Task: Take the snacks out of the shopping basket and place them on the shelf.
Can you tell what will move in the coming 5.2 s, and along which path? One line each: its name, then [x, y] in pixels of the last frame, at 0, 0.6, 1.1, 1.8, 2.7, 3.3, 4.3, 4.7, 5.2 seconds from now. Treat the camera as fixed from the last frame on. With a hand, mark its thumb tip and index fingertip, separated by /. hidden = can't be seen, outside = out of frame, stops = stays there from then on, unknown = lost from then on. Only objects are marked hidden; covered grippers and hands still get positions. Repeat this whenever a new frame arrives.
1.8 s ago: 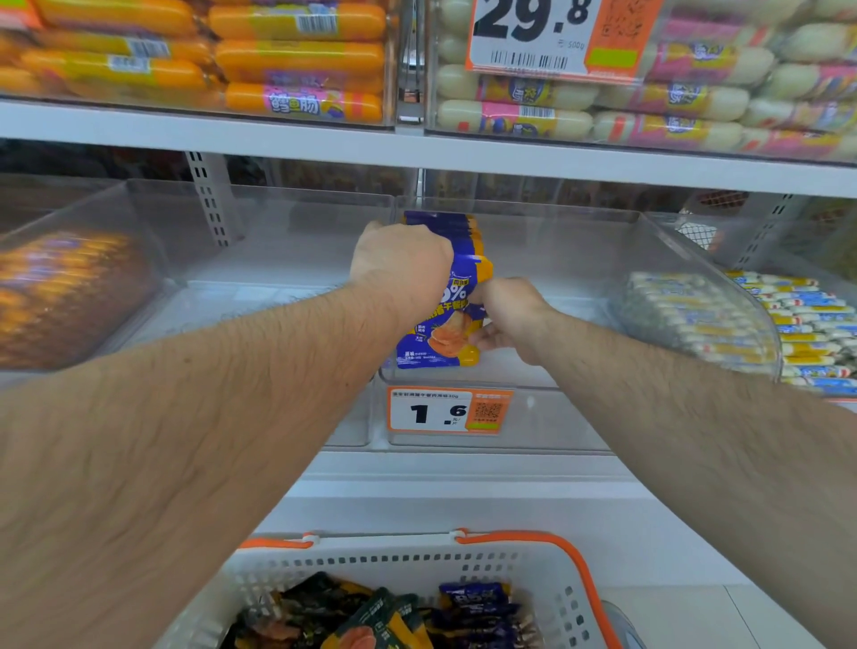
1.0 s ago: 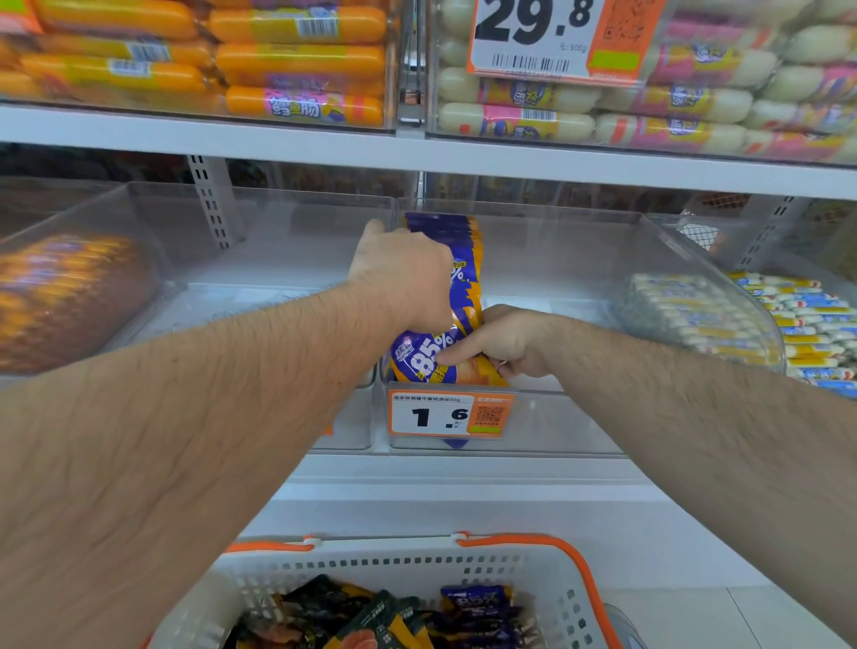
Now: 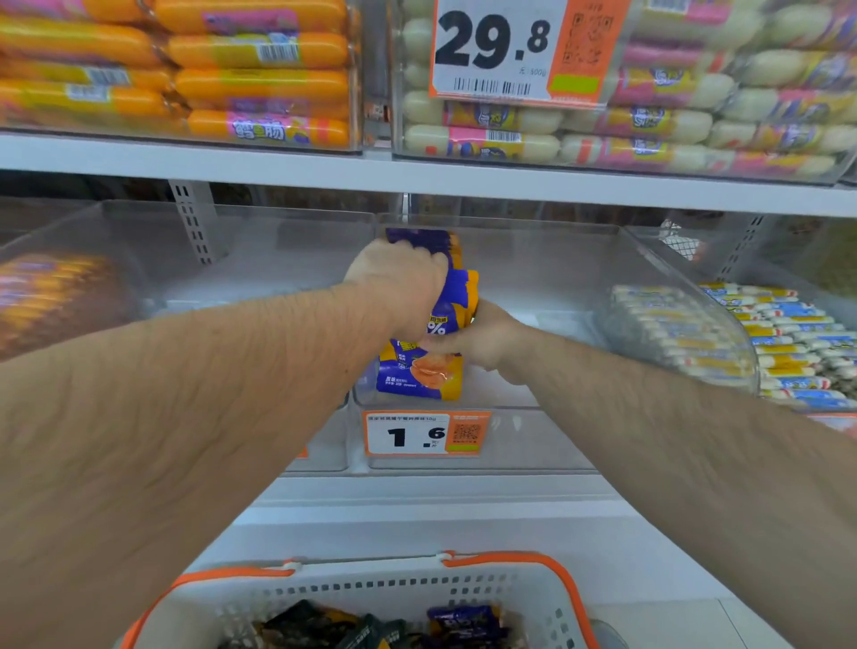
stack of purple snack packets: [445, 308] [442, 318] [453, 290] [443, 309] [442, 303] [439, 306] [444, 313] [451, 299] [425, 296]
left hand: [416, 319]/[426, 265] [413, 360]/[416, 289] [436, 295]/[439, 236] [418, 321]/[431, 267] [412, 315]/[433, 238] [418, 303]/[420, 253] [431, 313]/[430, 272] [447, 322]/[439, 273] [465, 428]/[499, 380]
right hand: [416, 345]/[426, 323] [419, 370]/[428, 350] [431, 335]/[442, 279] [422, 364]/[424, 326] [428, 346]/[441, 333] [434, 345]/[437, 338] [440, 356]/[447, 345] [443, 373]/[458, 355] [490, 393]/[483, 388]

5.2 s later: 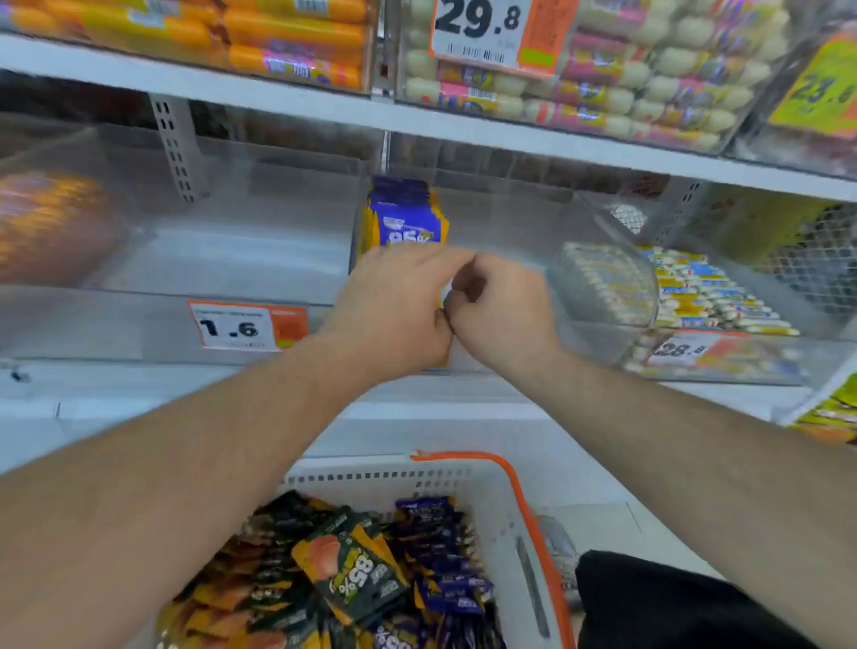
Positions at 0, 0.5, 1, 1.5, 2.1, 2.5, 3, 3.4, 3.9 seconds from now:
purple 85% snack packet: hidden hidden [435, 557] [437, 422] [454, 391] [451, 207] [399, 298] stops
left hand: [440, 312]/[468, 279] [382, 520]/[399, 498] [394, 524]/[408, 499] [419, 441]/[428, 425] [437, 392]/[439, 365] [387, 340]/[383, 321] [399, 384]/[400, 373] [395, 472]/[405, 480] [396, 483]/[408, 467]
right hand: [459, 292]/[454, 290] [436, 582]/[453, 580] [453, 532]/[445, 521] [466, 378]/[486, 371] [448, 365]/[440, 351] [464, 207]/[461, 197] [429, 273]/[442, 285] [436, 506]/[443, 509] [449, 569]/[442, 573]

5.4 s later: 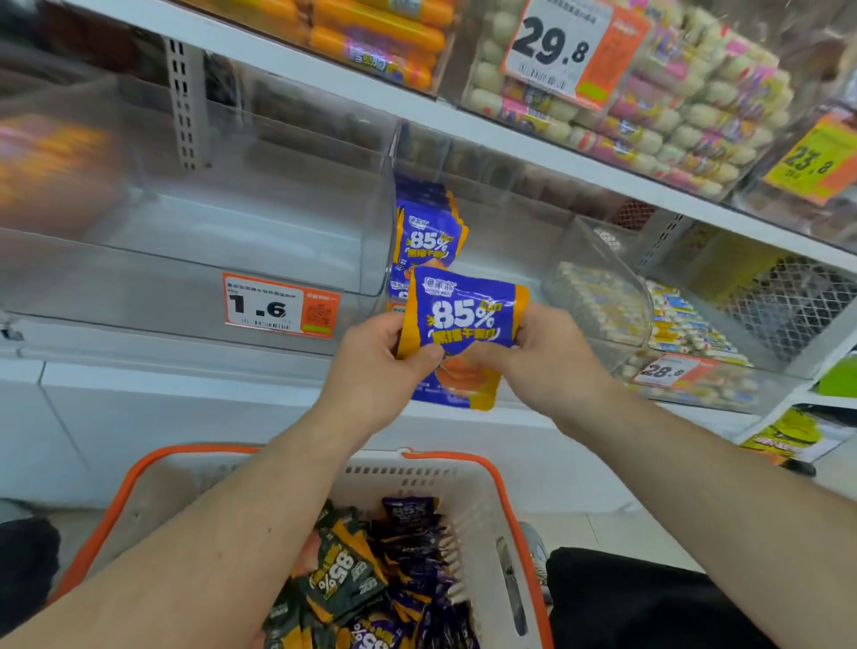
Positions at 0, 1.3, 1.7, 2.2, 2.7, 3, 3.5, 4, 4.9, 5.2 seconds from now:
purple 85% snack packet: [459, 335] [417, 293] [417, 293] [417, 293] [417, 293] [417, 293] [417, 293] hidden hidden hidden
purple 85% snack packet: hidden hidden hidden [452, 480] [485, 421] [471, 398] [469, 243] [419, 293] stops
left hand: [436, 352]/[446, 333] [393, 478]/[403, 461] [395, 483]/[404, 466] [433, 490]/[437, 485] [500, 442]/[478, 405] [451, 405]/[454, 399] [435, 370]/[435, 356] [421, 405]/[421, 392] [404, 501]/[409, 488] [440, 526]/[434, 495]
right hand: [462, 358]/[458, 332] [439, 546]/[436, 555] [422, 586]/[432, 580] [463, 434]/[473, 448] [483, 418]/[468, 403] [475, 391]/[465, 376] [491, 255]/[490, 244] [471, 263]/[471, 261] [409, 594]/[424, 581] [446, 479]/[467, 487]

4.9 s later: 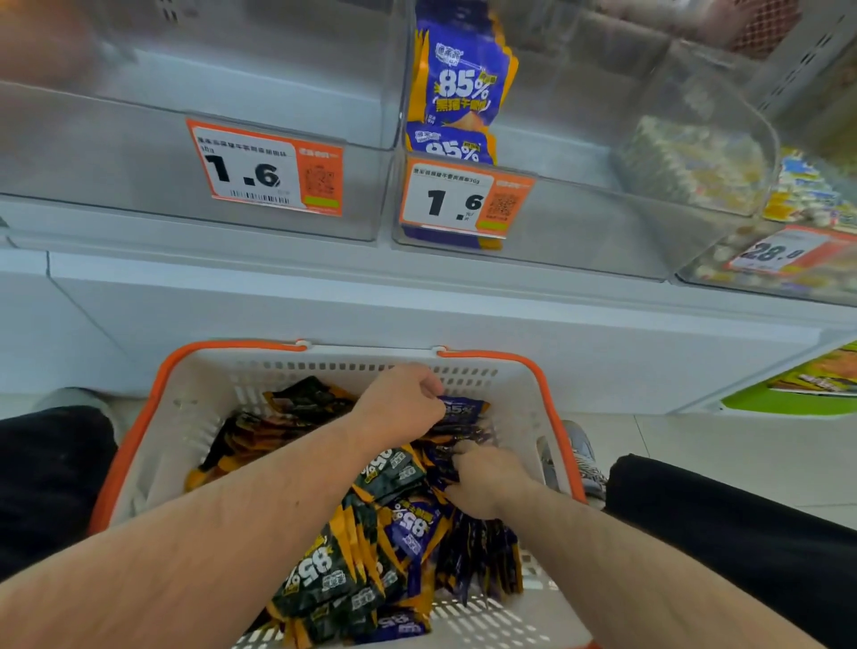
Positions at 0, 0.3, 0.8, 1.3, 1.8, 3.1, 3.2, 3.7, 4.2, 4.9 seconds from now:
purple 85% snack packet: hidden [486, 419] [480, 321] [542, 114] [453, 142] [445, 129] stops
purple 85% snack packet: hidden hidden hidden hidden hidden hidden hidden [496, 373] [479, 311] [498, 77]
left hand: [437, 399]/[443, 387] [475, 425]/[471, 394] [464, 317]/[466, 284] [452, 192]/[452, 188] [450, 254]/[447, 238] [431, 390]/[438, 377] [439, 388]/[447, 375] [480, 391]/[485, 352] [466, 295]/[470, 279] [465, 225]/[446, 188]
right hand: [446, 483]/[462, 471] [483, 378]/[507, 387] [536, 257]/[529, 257] [568, 107]/[571, 113] [486, 163]/[488, 163] [464, 452]/[479, 455] [470, 434]/[493, 446] [516, 336]/[515, 347] [506, 298]/[505, 315] [532, 75]/[519, 81]

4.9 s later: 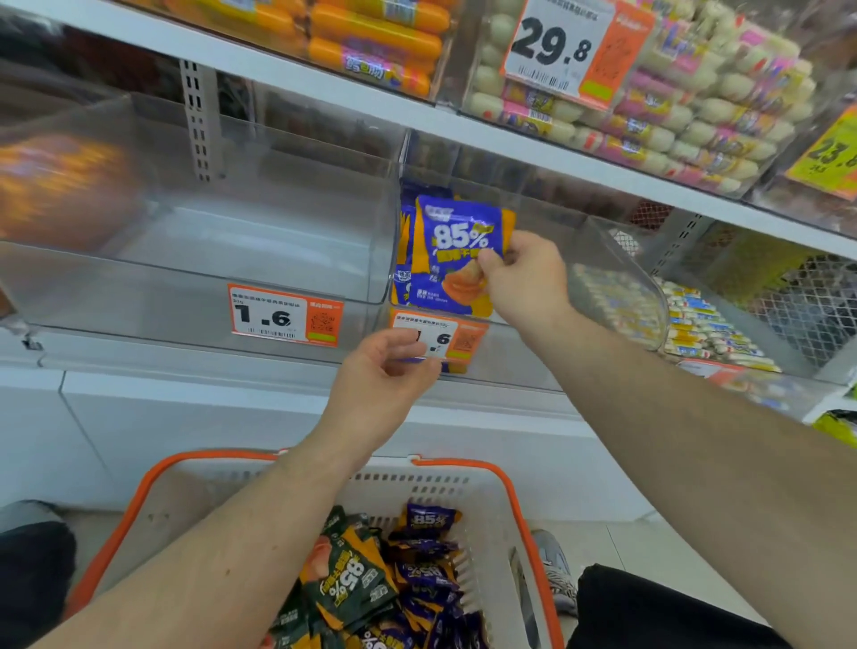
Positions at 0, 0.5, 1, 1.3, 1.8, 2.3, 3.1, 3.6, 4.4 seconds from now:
purple 85% snack packet: [459, 256] [431, 290] [431, 290] [431, 290] [431, 290] [431, 290] [431, 290] hidden hidden
purple 85% snack packet: hidden hidden hidden hidden [458, 510] [453, 474] [504, 222] [429, 291] [429, 291]
left hand: [436, 359]/[421, 330] [438, 394]/[430, 370] [412, 470]/[416, 457] [403, 479]/[401, 462] [418, 487]/[414, 458] [452, 481]/[450, 457] [434, 365]/[413, 319] [437, 409]/[430, 376] [398, 497]/[400, 474]
right hand: [484, 252]/[475, 257] [483, 265]/[488, 273] [455, 564]/[458, 564] [421, 587]/[417, 545] [469, 470]/[498, 471] [487, 420]/[488, 437] [523, 241]/[521, 240] [482, 287]/[492, 297] [441, 545]/[445, 546]

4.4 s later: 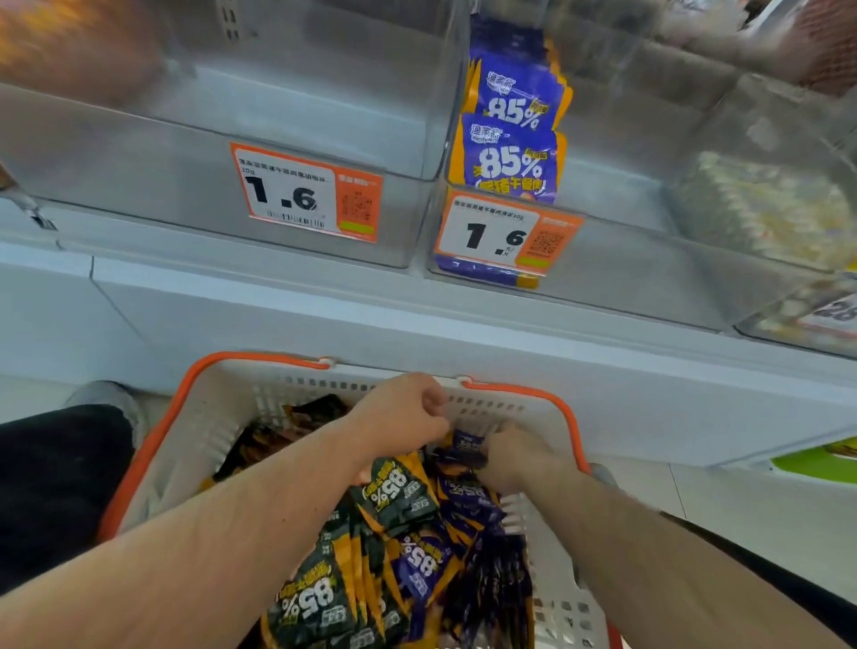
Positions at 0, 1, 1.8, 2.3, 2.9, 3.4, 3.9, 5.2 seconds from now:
stack of purple snack packets: [516, 83] [516, 83] [516, 83] [516, 83] [516, 83] [516, 83] [516, 83] [536, 81]
purple 85% snack packet: [466, 448] [497, 385] [613, 41] [515, 152] [525, 159] [516, 155] [521, 160] [521, 162]
left hand: [444, 422]/[447, 397] [493, 370]/[502, 349] [494, 240]/[493, 218] [549, 207]/[570, 182] [490, 188]/[501, 130] [499, 183]/[509, 99] [497, 185]/[511, 102] [496, 140]/[529, 49]
right hand: [487, 470]/[492, 471] [543, 353]/[550, 354] [610, 79]/[605, 79] [507, 204]/[522, 215] [497, 201]/[486, 182] [501, 202]/[500, 132] [496, 196]/[508, 157] [501, 193]/[562, 98]

